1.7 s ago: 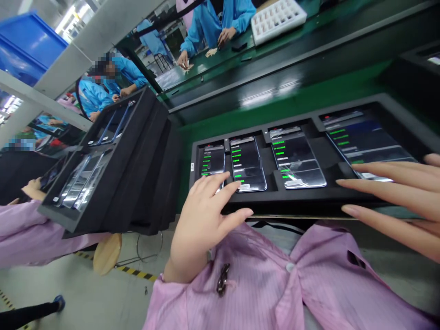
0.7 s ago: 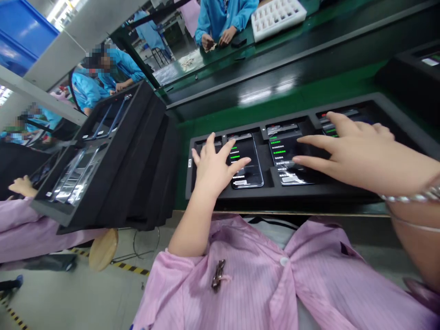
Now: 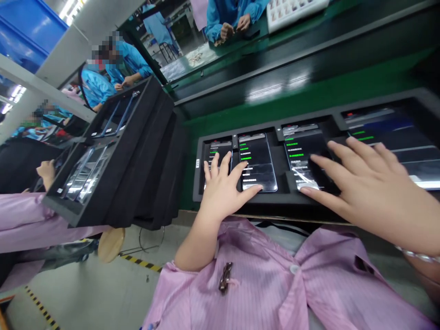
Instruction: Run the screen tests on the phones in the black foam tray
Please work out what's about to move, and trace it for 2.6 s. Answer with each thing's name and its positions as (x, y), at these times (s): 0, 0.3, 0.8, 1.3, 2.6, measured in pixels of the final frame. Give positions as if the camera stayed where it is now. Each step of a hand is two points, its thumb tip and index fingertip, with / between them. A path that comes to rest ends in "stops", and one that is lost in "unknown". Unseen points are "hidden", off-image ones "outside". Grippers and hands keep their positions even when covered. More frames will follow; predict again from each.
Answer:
left hand: (259, 186)/(246, 161) (270, 211)/(262, 170) (268, 202)/(263, 188) (266, 201)/(263, 188) (269, 205)/(258, 185)
right hand: (313, 193)/(316, 153) (306, 203)/(320, 155) (312, 204)/(313, 183) stops

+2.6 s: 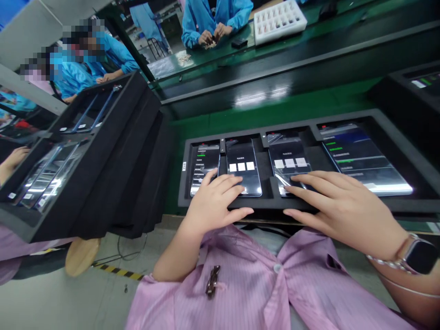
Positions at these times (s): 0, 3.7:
left hand: (253, 210)/(243, 190) (221, 204)/(207, 171)
right hand: (290, 211)/(290, 189) (354, 193)/(391, 152)

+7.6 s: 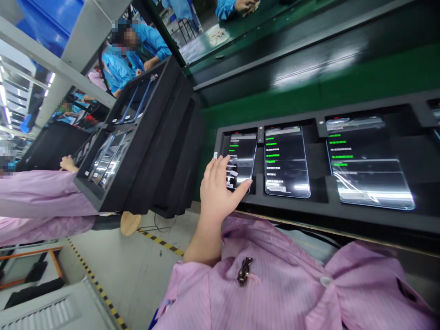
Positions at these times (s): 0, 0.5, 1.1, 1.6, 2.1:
left hand: (247, 178)/(229, 157) (248, 175)/(230, 154) (285, 197)/(274, 169) (278, 193)/(269, 164) (283, 191)/(276, 160)

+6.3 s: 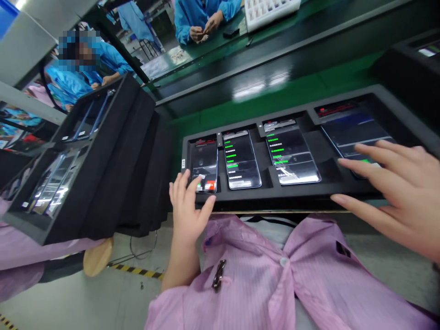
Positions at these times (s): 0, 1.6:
left hand: (211, 194)/(201, 178) (207, 181)/(198, 166)
right hand: (341, 200)/(342, 163) (368, 190)/(407, 141)

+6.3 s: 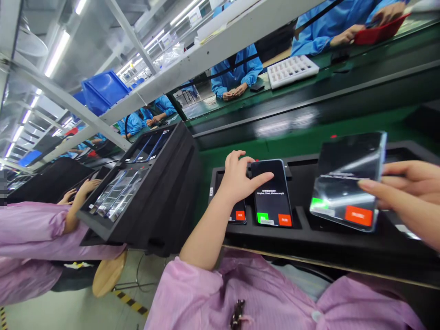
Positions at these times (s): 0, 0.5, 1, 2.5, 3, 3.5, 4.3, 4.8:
blue-edged smartphone: (271, 192) (265, 187) (258, 182) (273, 198) stops

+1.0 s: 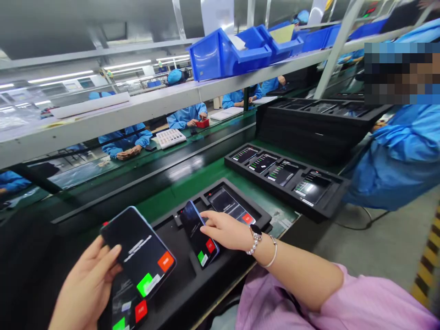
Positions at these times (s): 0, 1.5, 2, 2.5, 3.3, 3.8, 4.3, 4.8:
blue-edged smartphone: (137, 251) (168, 253) stops
left hand: (134, 243)/(126, 226) outside/(97, 329) outside/(105, 319) (173, 289)/(159, 267) (160, 283)/(143, 257) (128, 306)/(105, 287) (123, 295)/(112, 279) (114, 300)/(98, 283)
right hand: (200, 229)/(197, 220) (234, 254)/(232, 216) unknown

